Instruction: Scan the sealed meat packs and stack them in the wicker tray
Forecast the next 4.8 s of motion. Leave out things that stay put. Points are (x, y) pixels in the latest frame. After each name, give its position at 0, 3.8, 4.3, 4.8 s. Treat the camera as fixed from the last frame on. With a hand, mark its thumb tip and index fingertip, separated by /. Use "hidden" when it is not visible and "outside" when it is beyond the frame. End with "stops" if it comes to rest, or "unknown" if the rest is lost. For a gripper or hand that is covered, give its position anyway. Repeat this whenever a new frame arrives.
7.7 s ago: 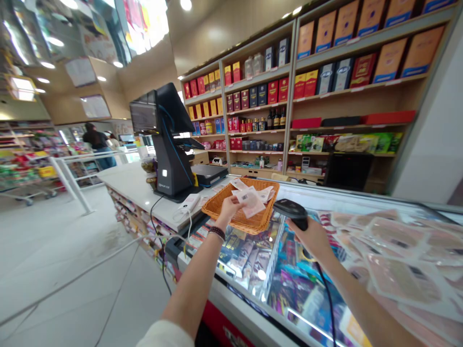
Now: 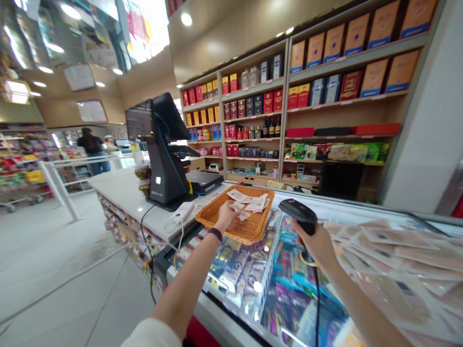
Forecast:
black handheld barcode scanner: (300, 213) outside (380, 245) (288, 219)
right hand: (291, 218)/(296, 231) outside unknown

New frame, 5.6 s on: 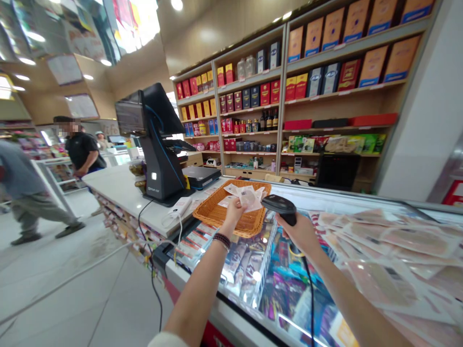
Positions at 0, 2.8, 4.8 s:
black handheld barcode scanner: (281, 207) (308, 201) (291, 213)
clear sealed meat pack: hidden (235, 199) (237, 210)
left hand: (249, 207)/(248, 200) (235, 206)/(233, 200) (237, 217)/(230, 207)
right hand: (275, 214)/(280, 222) (295, 204)/(302, 214) (283, 219)/(289, 231)

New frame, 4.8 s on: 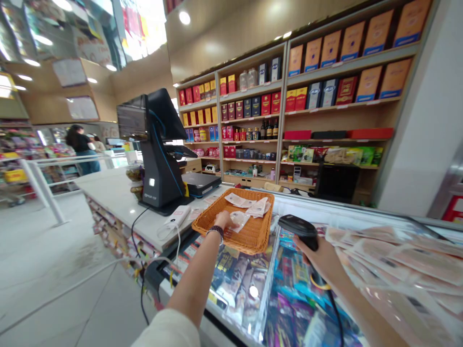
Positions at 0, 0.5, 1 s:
black handheld barcode scanner: (300, 229) (297, 231) (279, 227)
clear sealed meat pack: (238, 221) (245, 209) (246, 209)
left hand: (238, 229)/(230, 218) (242, 214)/(242, 208) (244, 218)/(244, 208)
right hand: (292, 235)/(298, 249) (287, 237)/(294, 247) (270, 235)/(277, 247)

